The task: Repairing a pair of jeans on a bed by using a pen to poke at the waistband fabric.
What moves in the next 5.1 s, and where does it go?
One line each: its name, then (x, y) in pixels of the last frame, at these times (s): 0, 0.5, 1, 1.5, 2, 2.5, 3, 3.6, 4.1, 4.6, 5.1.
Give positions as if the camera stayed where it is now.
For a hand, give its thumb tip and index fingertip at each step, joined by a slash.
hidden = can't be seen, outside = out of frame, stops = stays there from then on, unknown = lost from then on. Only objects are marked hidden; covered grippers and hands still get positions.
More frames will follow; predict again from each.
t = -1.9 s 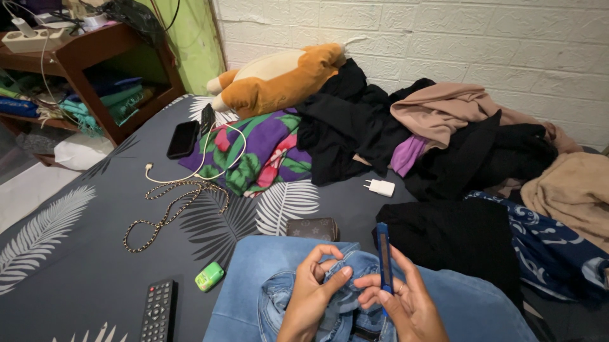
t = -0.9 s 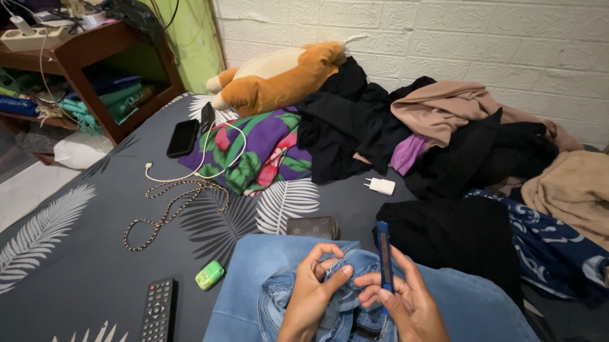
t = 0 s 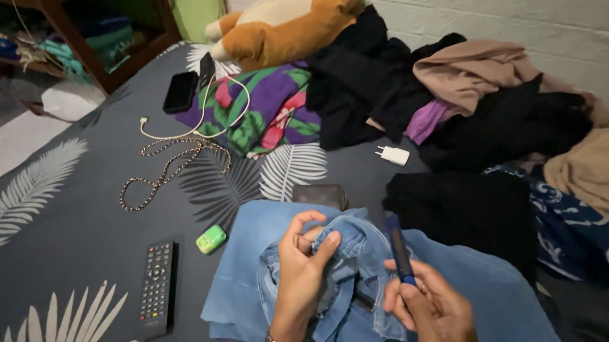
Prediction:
blue pen-shaped cutter: (402, 263) (389, 271) (395, 239) (399, 242) (404, 255) (398, 255) (392, 263) (393, 265) (402, 283) (385, 282) (366, 281)
light blue jeans: (360, 279) (357, 268) (356, 268) (365, 272) (371, 276) (369, 277) (367, 277) (368, 275) (360, 272) (356, 268) (351, 264)
left hand: (338, 235)/(326, 217) (350, 232)/(344, 215) (350, 243)/(345, 232) (361, 274)/(374, 260) (370, 289)/(376, 285) (368, 292)/(379, 288) (364, 310)/(369, 323) (365, 297)/(378, 290) (351, 244)/(352, 213) (346, 234)/(333, 201) (341, 233)/(318, 204)
right hand: (406, 287)/(394, 262) (390, 299)/(382, 299) (397, 256)/(386, 271) (400, 261)/(387, 268) (415, 257)/(398, 271) (409, 255)/(386, 258) (405, 262)/(381, 258) (400, 260)/(381, 267) (400, 295)/(395, 285) (388, 292)/(383, 255) (363, 290)/(369, 246)

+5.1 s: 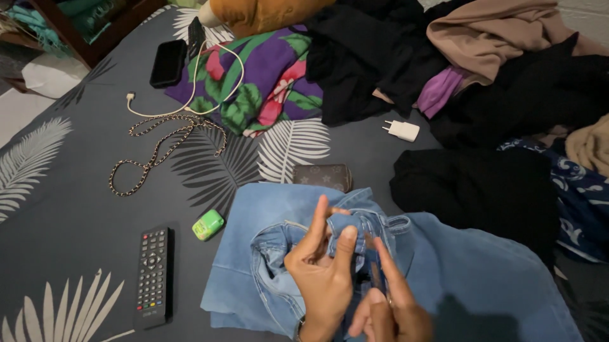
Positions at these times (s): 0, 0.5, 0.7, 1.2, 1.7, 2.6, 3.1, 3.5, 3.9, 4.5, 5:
blue pen-shaped cutter: (379, 280) (379, 278) (381, 277) (381, 277) (380, 275) (386, 276) (403, 281) (392, 280) stops
left hand: (352, 230)/(326, 196) (350, 230)/(322, 197) (353, 231)/(324, 196) (351, 230)/(323, 193) (350, 230)/(321, 188) (356, 232)/(328, 190) (364, 235)/(337, 193) stops
right hand: (376, 291)/(382, 240) (380, 288)/(377, 239) (385, 289)/(381, 242) (387, 290)/(383, 247) (384, 289)/(379, 240) (386, 282)/(382, 243) (406, 285)/(397, 250) (386, 281)/(395, 241) (379, 277)/(390, 234) (381, 277)/(396, 234) (382, 277)/(395, 236)

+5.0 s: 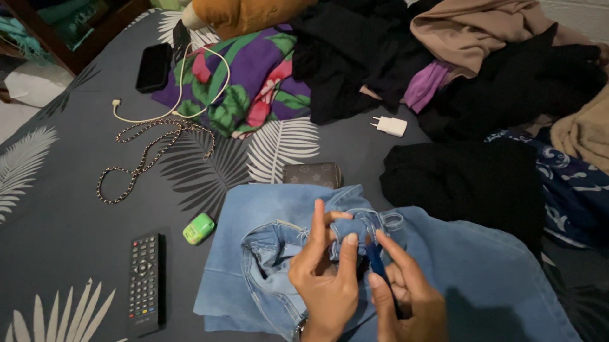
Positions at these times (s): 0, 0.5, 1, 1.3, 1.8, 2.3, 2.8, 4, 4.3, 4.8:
blue pen-shaped cutter: (381, 273) (381, 268) (408, 257) (388, 277) (389, 275) (452, 238) (428, 277) (417, 258) (422, 266) (414, 270)
light blue jeans: (363, 266) (365, 266) (369, 266) (369, 267) (371, 269) (376, 270) (390, 277) stops
left hand: (352, 236)/(320, 198) (355, 235)/(325, 200) (336, 232)/(298, 197) (354, 238)/(324, 201) (360, 239)/(337, 205) (354, 234)/(330, 202) (384, 253)/(371, 206) (385, 259)/(382, 212) stops
right hand: (373, 273)/(385, 232) (378, 271)/(388, 231) (404, 263)/(420, 219) (380, 276)/(390, 231) (382, 275)/(392, 232) (446, 250)/(460, 216) (400, 264)/(411, 249) (403, 254)/(410, 243) (403, 253)/(410, 245) (401, 265)/(408, 252)

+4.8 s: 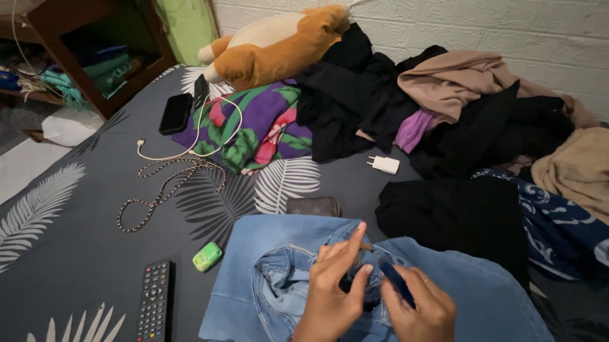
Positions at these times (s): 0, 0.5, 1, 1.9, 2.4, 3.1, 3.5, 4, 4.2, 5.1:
blue pen-shaped cutter: (398, 282) (395, 270) (415, 272) (396, 273) (416, 286) (383, 290) (382, 290) (382, 292) (380, 287) (384, 288)
light blue jeans: (374, 287) (374, 288) (375, 286) (375, 285) (365, 288) (359, 282) stops
left hand: (367, 269)/(362, 225) (370, 271)/(352, 218) (368, 271)/(344, 213) (371, 270)/(348, 213) (356, 257)/(325, 205) (352, 253)/(314, 204) (351, 252)/(313, 205) (355, 256)/(320, 207) (354, 253)/(314, 204) (353, 253)/(312, 204)
right hand: (387, 279)/(392, 266) (385, 270)/(396, 256) (397, 267)/(406, 256) (385, 271)/(393, 256) (409, 280)/(406, 254) (378, 289)/(372, 301) (378, 290)/(373, 304) (377, 290)/(374, 308) (376, 287)/(372, 303) (380, 288)/(374, 300)

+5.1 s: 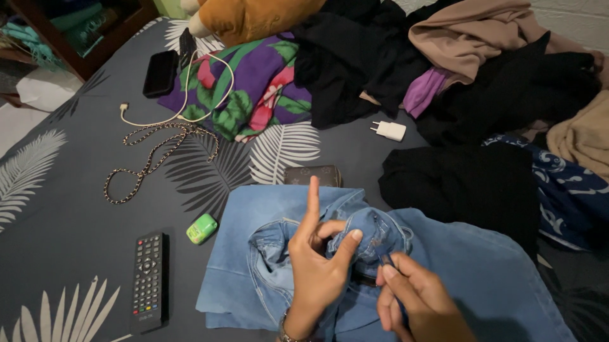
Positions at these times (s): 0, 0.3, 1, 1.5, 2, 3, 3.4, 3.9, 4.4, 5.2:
left hand: (358, 232)/(313, 178) (358, 232)/(313, 178) (359, 233)/(314, 179) (356, 232)/(310, 179) (356, 231)/(309, 179) (357, 232)/(310, 179) (352, 230)/(304, 180) (352, 227)/(308, 178) (361, 237)/(365, 238) (343, 231)/(337, 229)
right hand: (385, 266)/(378, 279) (385, 266)/(378, 279) (384, 269)/(377, 282) (384, 262)/(377, 274) (384, 268)/(379, 280) (385, 263)/(378, 279) (391, 262)/(383, 279) (391, 265)/(380, 274) (381, 268)/(368, 268) (390, 290)/(379, 260)

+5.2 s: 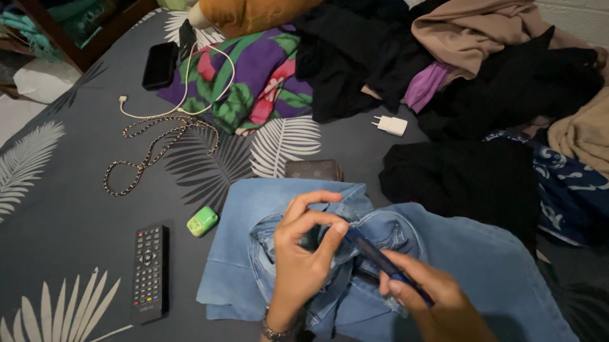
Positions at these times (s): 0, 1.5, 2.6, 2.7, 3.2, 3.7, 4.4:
blue pen-shaped cutter: (385, 264) (422, 235) (416, 230) (420, 233) (414, 247) (432, 234) (432, 222)
light blue jeans: (360, 266) (378, 264) (379, 268) (379, 268) (375, 264) (378, 268) (381, 262)
left hand: (345, 226)/(340, 224) (374, 237)/(372, 234) (380, 244)/(374, 226) (379, 243)/(373, 225) (363, 226)/(361, 212) (377, 249)/(367, 221) (374, 241)/(377, 245)
right hand: (392, 285)/(381, 255) (397, 244)/(396, 239) (398, 239)/(402, 240) (402, 241)/(404, 240) (419, 268)/(399, 246) (398, 238)/(399, 229) (399, 235)/(391, 221)

